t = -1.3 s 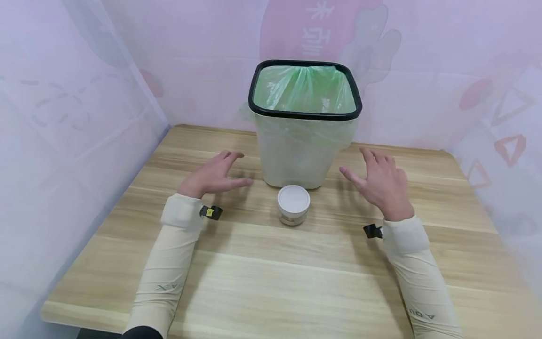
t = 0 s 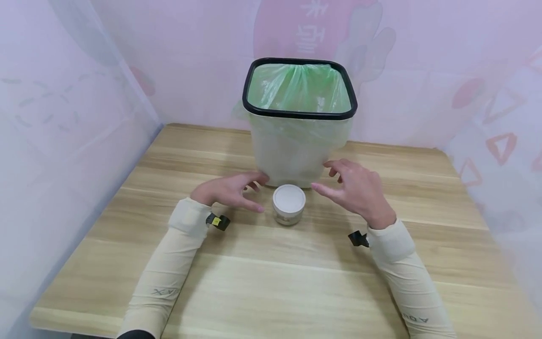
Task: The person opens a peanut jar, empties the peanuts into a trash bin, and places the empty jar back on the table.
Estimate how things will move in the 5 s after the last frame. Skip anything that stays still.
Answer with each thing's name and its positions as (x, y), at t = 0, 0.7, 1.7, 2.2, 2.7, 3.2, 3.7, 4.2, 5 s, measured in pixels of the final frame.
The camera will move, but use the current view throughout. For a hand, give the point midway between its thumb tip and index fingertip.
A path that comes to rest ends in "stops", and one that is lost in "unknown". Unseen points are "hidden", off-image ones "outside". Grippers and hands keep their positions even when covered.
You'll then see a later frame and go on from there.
left hand: (258, 194) (270, 201) (282, 205) (283, 206) (284, 207) (285, 206) (288, 209) stops
right hand: (311, 177) (300, 188) (285, 200) (281, 207) stops

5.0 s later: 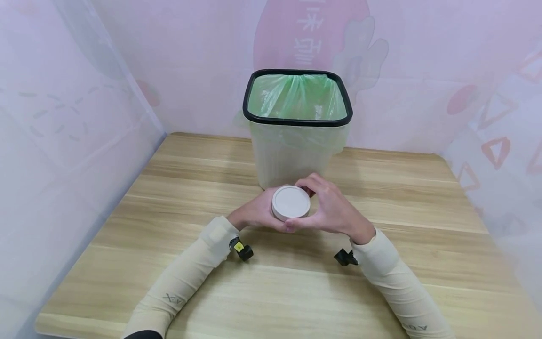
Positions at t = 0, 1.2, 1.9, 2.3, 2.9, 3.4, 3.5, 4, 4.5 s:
right hand: (283, 208) (283, 209) (285, 206) (289, 202) (286, 203) (285, 202) (285, 202) (289, 198) (289, 199)

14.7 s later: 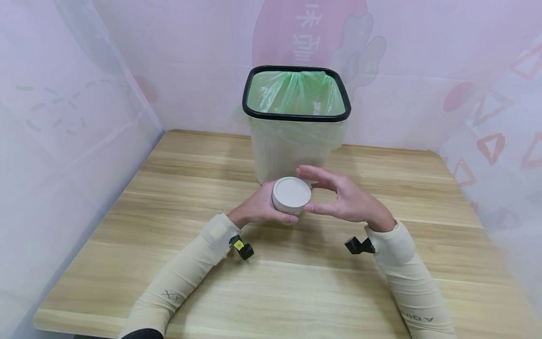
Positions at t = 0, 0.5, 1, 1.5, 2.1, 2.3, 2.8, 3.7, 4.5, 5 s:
clear plastic peanut jar: (291, 209) (291, 208) (291, 208) (291, 209) (291, 209) (291, 209) (288, 205) (282, 193) stops
white round jar lid: (291, 192) (293, 193) (293, 194) (293, 194) (294, 193) (295, 192) (300, 189) (321, 175) (313, 187) (309, 197)
left hand: (293, 203) (292, 204) (292, 205) (292, 205) (293, 205) (293, 205) (293, 203) (285, 194) stops
right hand: (295, 189) (290, 193) (284, 199) (286, 197) (287, 195) (289, 194) (295, 190) (315, 176) (306, 189) (301, 197)

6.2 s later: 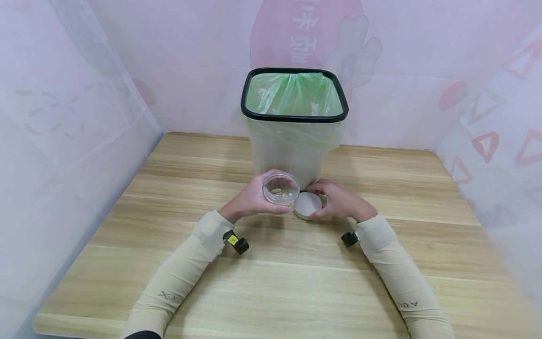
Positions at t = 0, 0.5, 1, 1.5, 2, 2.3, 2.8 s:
clear plastic peanut jar: (281, 192) (281, 192) (282, 193) (262, 186) (238, 172) (225, 162) (214, 142)
left hand: (284, 194) (283, 195) (284, 196) (267, 188) (244, 174) (231, 164) (221, 143)
right hand: (300, 205) (301, 205) (304, 202) (320, 180) (345, 144) (347, 122) (345, 101)

